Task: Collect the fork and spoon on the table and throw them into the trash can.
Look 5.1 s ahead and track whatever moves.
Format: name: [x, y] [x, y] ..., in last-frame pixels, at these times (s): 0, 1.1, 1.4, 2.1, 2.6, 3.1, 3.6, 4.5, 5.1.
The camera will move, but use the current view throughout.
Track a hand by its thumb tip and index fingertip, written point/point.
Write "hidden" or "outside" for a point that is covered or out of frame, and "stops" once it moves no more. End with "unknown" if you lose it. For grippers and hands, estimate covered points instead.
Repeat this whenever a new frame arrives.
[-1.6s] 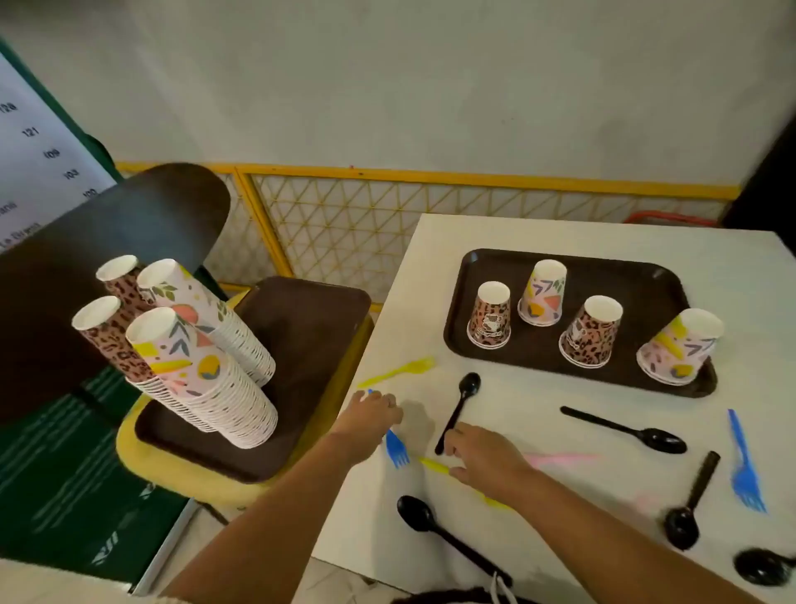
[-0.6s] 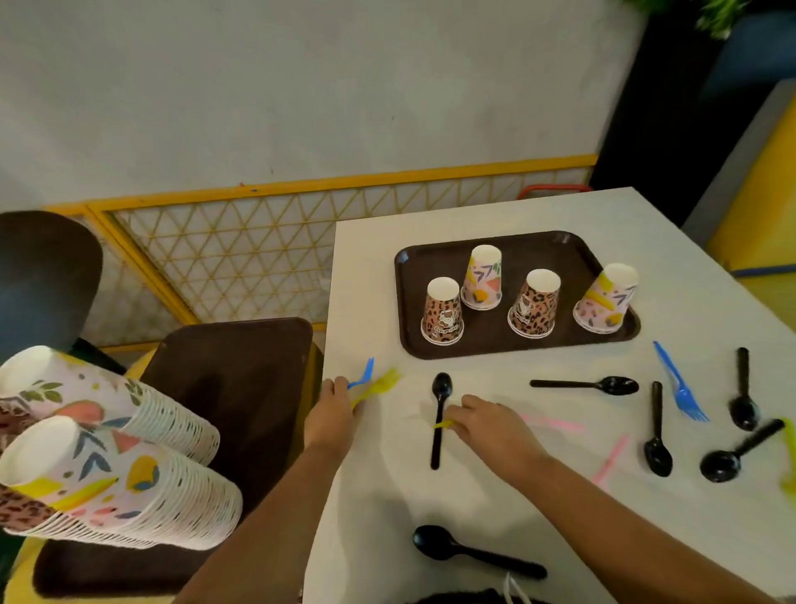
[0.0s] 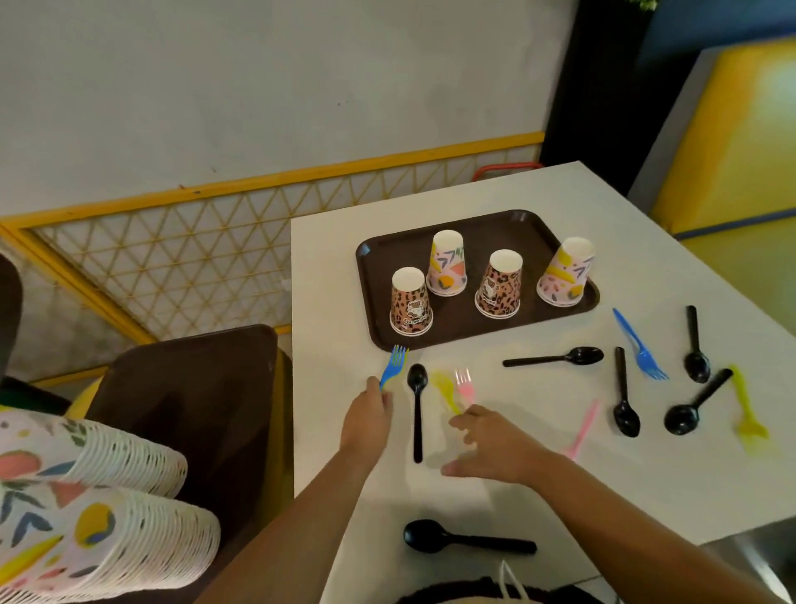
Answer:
blue plastic fork: [392, 367] [419, 385] [406, 372] [439, 342] [488, 329] [559, 325] [570, 348] [634, 351] [642, 387]
yellow plastic fork: [374, 368] [401, 370] [409, 371] [443, 343] [493, 331] [563, 329] [570, 353] [639, 359] [645, 397]
yellow plastic fork: [450, 399] [464, 390] [444, 380] [453, 355] [502, 347] [571, 345] [565, 369] [629, 369] hidden
pink plastic fork: [466, 394] [458, 392] [429, 376] [437, 367] [479, 356] [550, 342] [553, 362] [608, 364] [618, 391]
black plastic spoon: [418, 408] [403, 402] [416, 384] [449, 357] [489, 347] [575, 315] [577, 338] [652, 342] [659, 375]
black plastic spoon: [463, 539] [463, 539] [463, 539] [457, 539] [487, 451] [574, 448] [540, 473] [665, 408] [673, 414]
black plastic spoon: [560, 359] [560, 359] [560, 359] [560, 359] [560, 359] [560, 359] [577, 358] hidden hidden
pink plastic fork: [585, 431] [585, 431] [585, 431] [585, 431] [585, 431] [584, 437] [546, 489] hidden hidden
black plastic spoon: [695, 405] [695, 405] [695, 405] [695, 405] [695, 405] [695, 405] [695, 405] [695, 405] [682, 416]
left hand: [388, 389]/[378, 391] [403, 400]/[396, 401] [444, 382]/[429, 405] [458, 366]/[462, 372] [496, 360]/[489, 373] [551, 352]/[539, 345] [545, 356]/[534, 355] [616, 371]/[619, 355] [632, 394]/[625, 383]
right hand: [442, 463]/[449, 417] [482, 411]/[483, 412] [446, 409]/[444, 419] [467, 559]/[460, 501] [506, 464]/[497, 452] [593, 448]/[562, 425] [568, 466]/[543, 458] [700, 409]/[668, 391] [696, 401]/[671, 392]

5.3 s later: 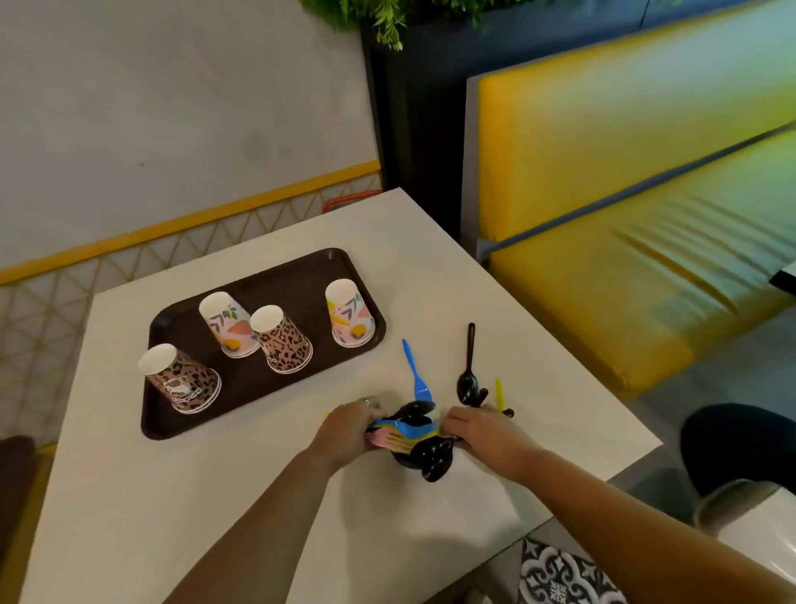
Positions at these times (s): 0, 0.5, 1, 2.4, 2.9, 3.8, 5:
blue plastic fork: [400, 427] [400, 356] [440, 366] [411, 327] [420, 329] [748, 441] [779, 547]
yellow plastic fork: [405, 437] [404, 361] [439, 371] [414, 330] [423, 333] [754, 445] [782, 551]
pink plastic fork: [383, 438] [387, 376] [420, 381] [403, 347] [419, 351] [743, 473] [779, 565]
black plastic spoon: [409, 413] [410, 346] [448, 359] [411, 317] [419, 319] [737, 425] [772, 535]
black plastic spoon: [433, 448] [477, 403] [492, 411] [464, 369] [480, 372] outside outside
pink plastic fork: hidden [490, 412] hidden hidden [476, 381] outside hidden
black plastic spoon: [407, 457] [418, 364] hidden hidden hidden hidden hidden
black plastic spoon: [444, 457] [500, 417] [513, 420] [485, 380] [490, 394] hidden hidden
blue plastic fork: [415, 374] [415, 374] [421, 391] [422, 342] [437, 347] [751, 466] [783, 568]
yellow plastic fork: [500, 399] [500, 399] [500, 399] [449, 379] [460, 360] outside outside
left hand: [397, 442]/[391, 425] [399, 379]/[390, 377] [416, 378]/[418, 371] [407, 354]/[409, 357] [423, 362]/[423, 371] [747, 482]/[740, 494] [768, 569]/[775, 572]
right hand: [450, 433]/[440, 429] [494, 402]/[477, 390] [517, 417]/[495, 400] [479, 378]/[461, 358] [491, 395]/[484, 388] [765, 502]/[764, 483] outside

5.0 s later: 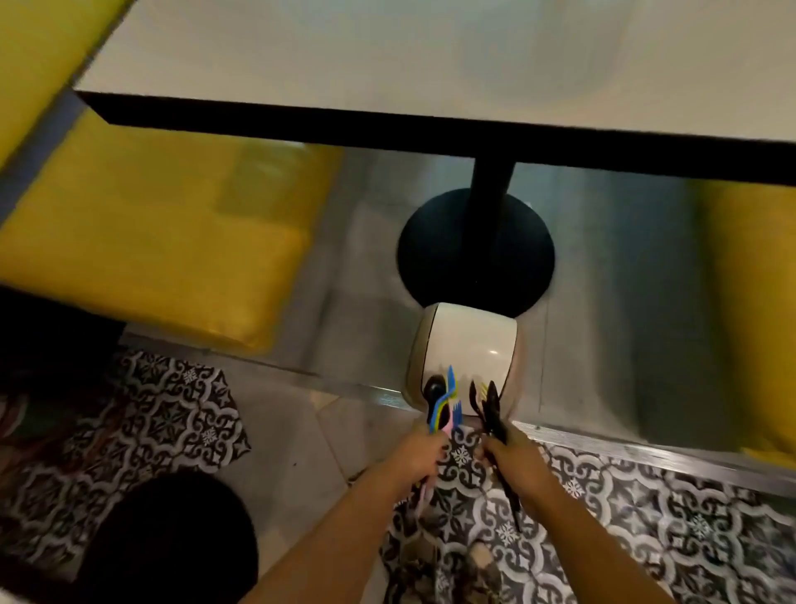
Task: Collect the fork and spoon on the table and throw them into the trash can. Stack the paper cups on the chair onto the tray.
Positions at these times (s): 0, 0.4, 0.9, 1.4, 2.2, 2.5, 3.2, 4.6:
blue plastic fork: [442, 402] [448, 382] hidden hidden hidden hidden hidden hidden
yellow plastic fork: [445, 403] [451, 383] hidden hidden hidden hidden hidden hidden
pink plastic fork: [448, 423] [453, 399] hidden hidden hidden hidden hidden hidden
black plastic spoon: [491, 415] [479, 396] hidden hidden hidden hidden hidden hidden
white trash can swing lid: [470, 349] [477, 333] [476, 342] [463, 362] [463, 362] hidden hidden hidden
left hand: [445, 431]/[444, 443] [454, 401]/[456, 410] [459, 382]/[463, 397] [413, 405]/[416, 410] outside unknown
right hand: [485, 437]/[476, 428] [466, 412]/[465, 414] [460, 382]/[452, 390] [411, 392]/[417, 386] [72, 540]/[77, 479] outside unknown

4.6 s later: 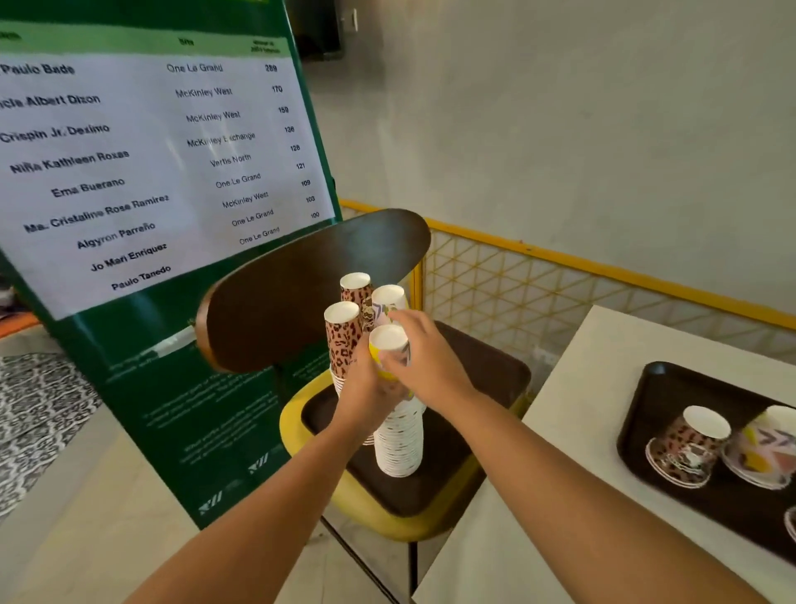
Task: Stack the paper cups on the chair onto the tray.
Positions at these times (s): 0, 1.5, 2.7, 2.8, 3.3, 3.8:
stack of pink fruit-print paper cups: [396, 405] [430, 388] outside outside outside outside
left hand: [416, 379]/[389, 329] [436, 464]/[409, 407] outside outside outside outside
right hand: [379, 351]/[384, 311] [423, 362]/[453, 313] outside outside outside outside

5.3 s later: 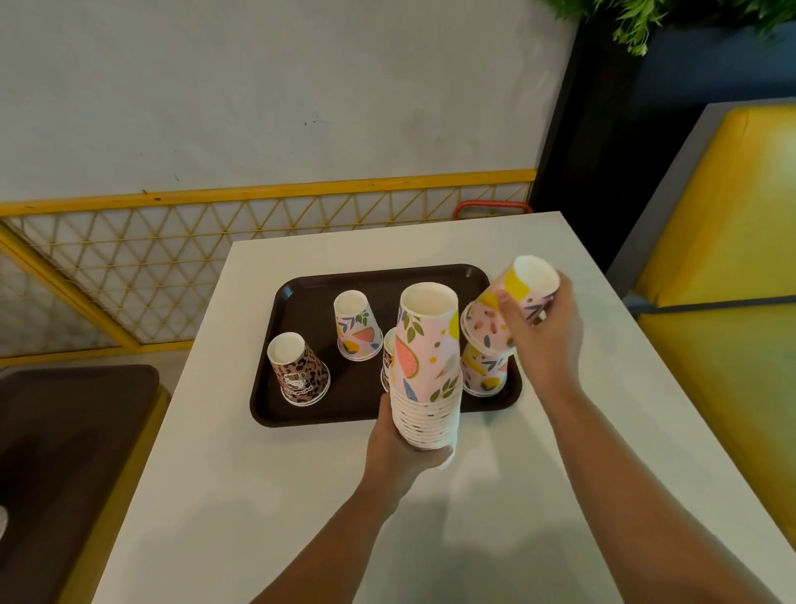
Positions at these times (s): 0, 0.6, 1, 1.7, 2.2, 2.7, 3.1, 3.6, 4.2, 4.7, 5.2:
stack of pink fruit-print paper cups: [427, 371] [437, 377] [442, 381] [444, 398] [443, 399] [427, 384] [429, 381] [438, 383] [441, 410] [431, 386] [434, 383]
pink fruit-print paper cup: [509, 305] [498, 395] [498, 395] [498, 395] [498, 395] [498, 395] hidden hidden hidden hidden hidden
pink fruit-print paper cup: [428, 342] [440, 344] [450, 370] [464, 343] [491, 313] [531, 279] [491, 339] [487, 390] [487, 390] [487, 390] hidden
pink fruit-print paper cup: hidden hidden hidden hidden hidden [428, 356] [430, 352] [438, 359] [459, 339] [527, 272] [496, 348]
left hand: [461, 454]/[411, 383] [469, 462]/[420, 385] [472, 468]/[426, 390] [472, 463]/[429, 385] [473, 465]/[430, 391] [461, 460]/[419, 397] [462, 456]/[419, 393] [471, 458]/[424, 385] [475, 462]/[431, 388] [467, 458]/[425, 392] [468, 455]/[425, 388]
right hand: [501, 290]/[536, 266] [461, 295]/[482, 260] [429, 320]/[449, 275] [452, 296]/[472, 256] [489, 253]/[505, 224] [535, 235]/[574, 208] [482, 318]/[511, 286] [421, 332]/[444, 277] [444, 305]/[468, 260] [528, 241]/[573, 208] [480, 305]/[527, 267]

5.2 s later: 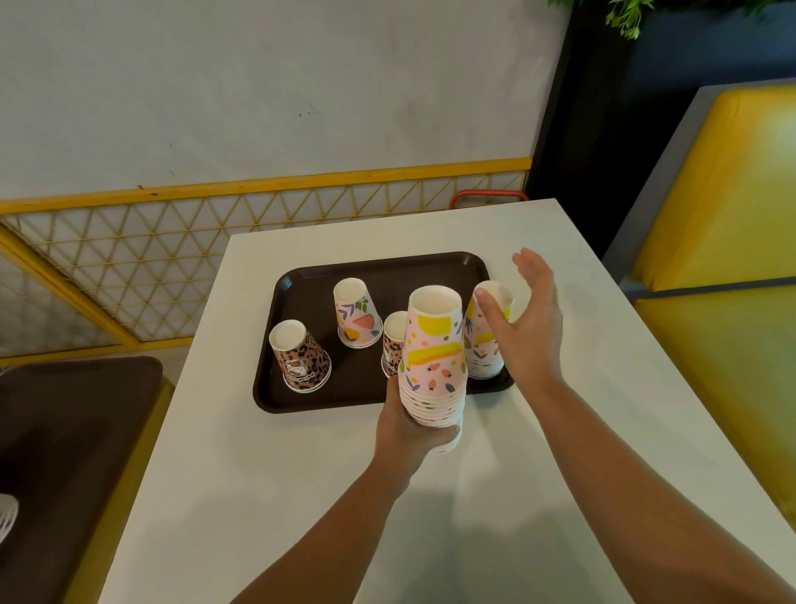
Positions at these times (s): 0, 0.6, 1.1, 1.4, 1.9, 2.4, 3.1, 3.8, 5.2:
stack of pink fruit-print paper cups: [434, 365] [439, 369] [436, 390] [432, 370] [433, 363] [440, 368] [434, 375] stops
pink fruit-print paper cup: [434, 340] [440, 345] [465, 301] [517, 233] [492, 326] [492, 326] [492, 326] hidden hidden
pink fruit-print paper cup: hidden hidden hidden [432, 351] [433, 345] [440, 344] [513, 240] [490, 318] [490, 318]
pink fruit-print paper cup: hidden hidden hidden hidden hidden hidden [434, 361] [437, 357] [522, 220]
right hand: [477, 286]/[523, 248] [420, 329]/[443, 286] [462, 267]/[484, 239] [511, 209]/[550, 181] [472, 277]/[515, 239] [415, 341]/[441, 297] [511, 217]/[535, 202] [473, 274]/[502, 240] [513, 193]/[557, 163]

